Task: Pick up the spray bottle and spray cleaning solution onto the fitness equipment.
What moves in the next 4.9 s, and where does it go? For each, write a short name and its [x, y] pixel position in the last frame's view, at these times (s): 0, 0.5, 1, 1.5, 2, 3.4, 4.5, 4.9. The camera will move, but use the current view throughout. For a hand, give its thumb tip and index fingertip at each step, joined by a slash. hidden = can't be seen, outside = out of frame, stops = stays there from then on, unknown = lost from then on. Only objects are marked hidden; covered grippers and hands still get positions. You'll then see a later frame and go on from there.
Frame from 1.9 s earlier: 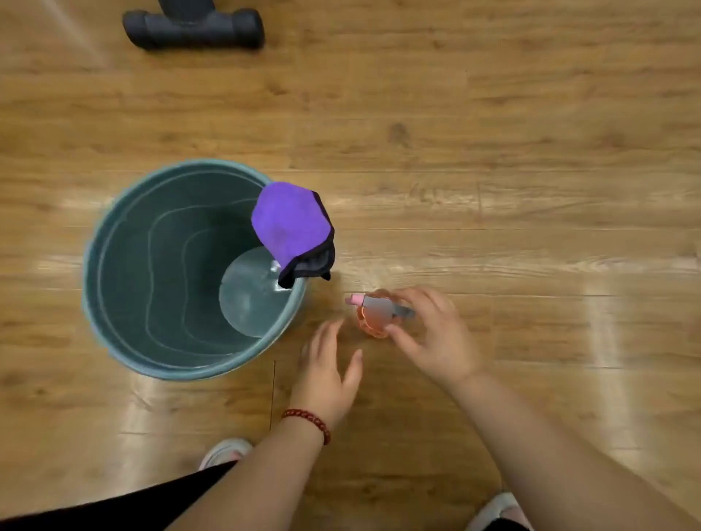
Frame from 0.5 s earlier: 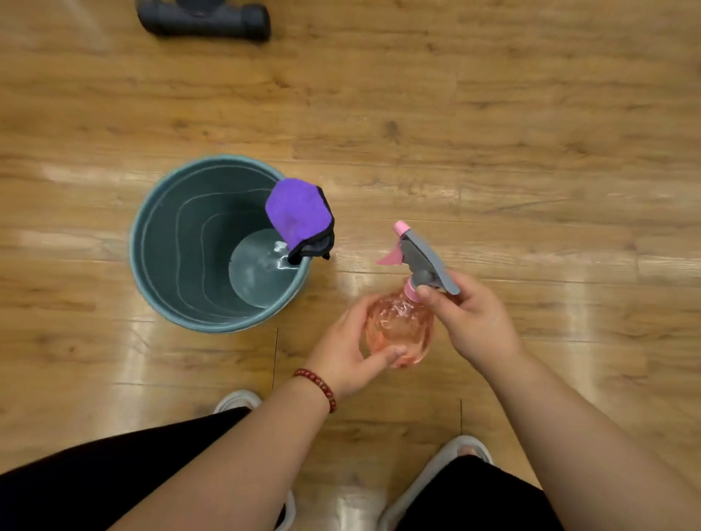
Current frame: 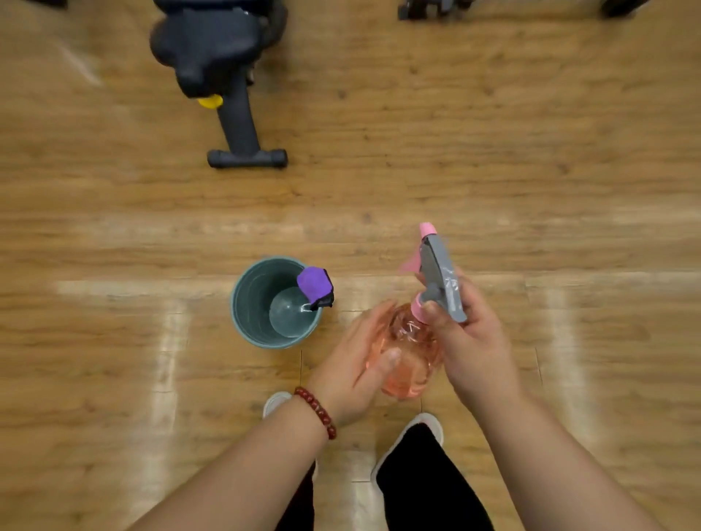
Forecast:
pink spray bottle with gray trigger head: [416, 323] outside outside outside outside outside outside outside
left hand: [405, 337]/[394, 297] outside outside outside outside outside outside outside

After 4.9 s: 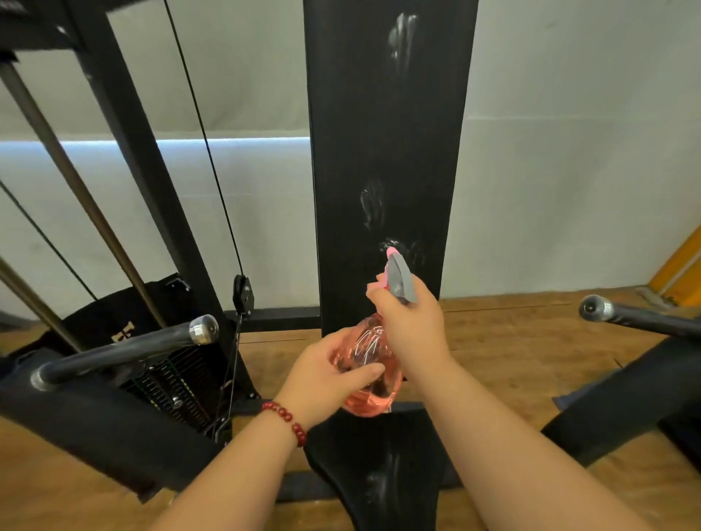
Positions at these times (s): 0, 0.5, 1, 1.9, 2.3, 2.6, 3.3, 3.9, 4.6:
pink spray bottle with gray trigger head: [375, 338] [380, 273] [381, 193] [370, 155] [410, 220] [469, 319] [613, 446] outside outside
left hand: [383, 366]/[371, 329] [385, 295]/[373, 264] [386, 212]/[376, 185] [371, 167]/[364, 145] [412, 239]/[406, 209] [471, 343]/[470, 308] [624, 477]/[617, 432] outside outside
right hand: [374, 280]/[378, 277] [381, 208]/[384, 214] [384, 125]/[387, 126] [376, 78]/[385, 77] [423, 154]/[429, 152] [489, 263]/[491, 268] [647, 383]/[641, 383] outside outside

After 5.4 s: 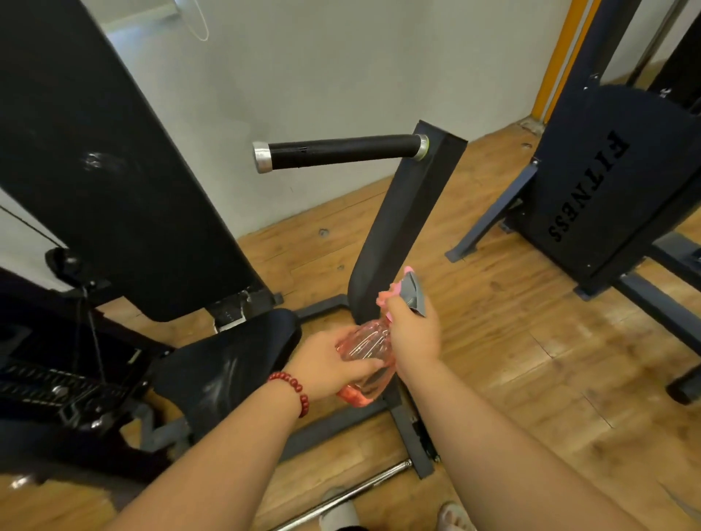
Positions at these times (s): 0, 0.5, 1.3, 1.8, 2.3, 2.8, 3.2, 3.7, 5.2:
pink spray bottle with gray trigger head: [376, 343] [380, 379] [358, 392] [364, 359] [424, 336] [517, 280] [516, 259] [538, 232] [491, 333]
left hand: [381, 364]/[376, 336] [389, 399]/[378, 376] [366, 412]/[358, 391] [370, 378]/[363, 351] [435, 360]/[418, 323] [538, 307]/[499, 271] [538, 284]/[497, 250] [571, 247]/[534, 227] [513, 341]/[477, 338]
right hand: [386, 292]/[396, 276] [376, 329]/[382, 320] [356, 341]/[356, 338] [374, 305]/[372, 308] [433, 279]/[437, 260] [505, 232]/[515, 204] [504, 216]/[508, 200] [514, 204]/[503, 191] [456, 301]/[453, 284]

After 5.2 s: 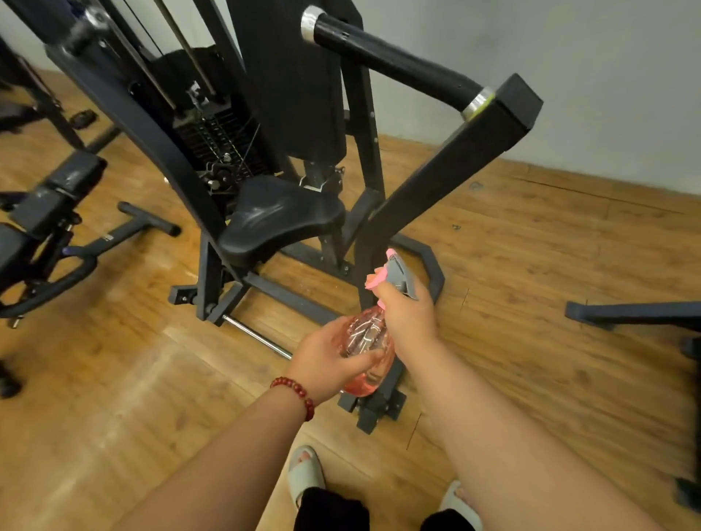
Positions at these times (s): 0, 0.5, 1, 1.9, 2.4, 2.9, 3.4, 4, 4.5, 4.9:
pink spray bottle with gray trigger head: [372, 328] [256, 298] [189, 298] [194, 234] [189, 216] [142, 185] [64, 108] [47, 82] [37, 86] [15, 100]
left hand: [380, 352]/[366, 324] [256, 317]/[257, 296] [185, 296]/[192, 300] [191, 234]/[194, 234] [177, 211]/[192, 221] [140, 187]/[146, 187] [72, 121]/[65, 104] [55, 91]/[45, 75] [42, 92]/[44, 84] [18, 105]/[25, 99]
right hand: [375, 280]/[383, 264] [261, 251]/[271, 237] [190, 262]/[191, 260] [197, 202]/[201, 202] [209, 189]/[205, 187] [154, 152]/[153, 151] [52, 60]/[56, 67] [34, 39]/[34, 42] [17, 49]/[14, 51] outside

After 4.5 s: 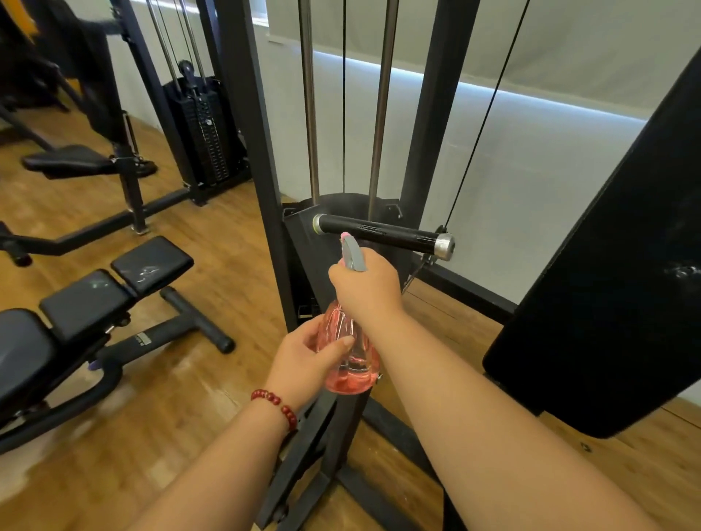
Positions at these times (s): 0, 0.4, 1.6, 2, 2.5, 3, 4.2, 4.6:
pink spray bottle with gray trigger head: [349, 325] [280, 313] [286, 371] [320, 407] [344, 446] [349, 482] outside outside
left hand: [351, 334]/[350, 317] [281, 322]/[287, 308] [288, 395]/[289, 370] [321, 428]/[320, 409] [350, 467]/[345, 447] [356, 499]/[352, 481] outside outside
right hand: [339, 265]/[340, 272] [277, 259]/[276, 265] [304, 323]/[310, 307] [326, 365]/[344, 339] [350, 402]/[359, 379] [356, 436]/[361, 420] outside outside

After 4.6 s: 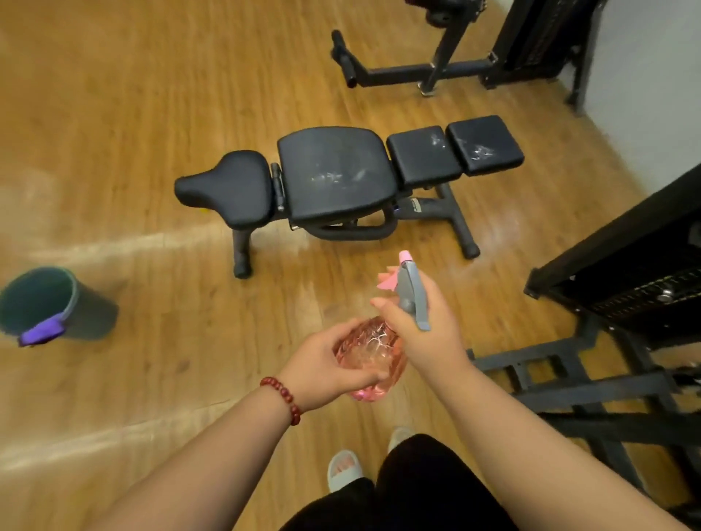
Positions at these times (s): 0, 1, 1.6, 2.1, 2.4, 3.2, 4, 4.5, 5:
pink spray bottle with gray trigger head: [379, 336] [195, 146] [160, 155] [164, 155] [145, 167] [128, 174] [213, 187] [244, 180] [264, 143]
left hand: [384, 379]/[371, 320] [201, 155]/[210, 150] [159, 163]/[167, 160] [155, 157]/[170, 165] [136, 172]/[150, 171] [117, 178]/[133, 180] [205, 189]/[217, 193] [239, 184]/[245, 184] [262, 146]/[269, 148]
right hand: [375, 301]/[385, 278] [186, 110]/[186, 107] [177, 132]/[171, 130] [185, 142]/[182, 136] [175, 159]/[168, 155] [161, 168]/[155, 163] [246, 180]/[239, 174] [271, 169]/[267, 164] [283, 128]/[281, 127]

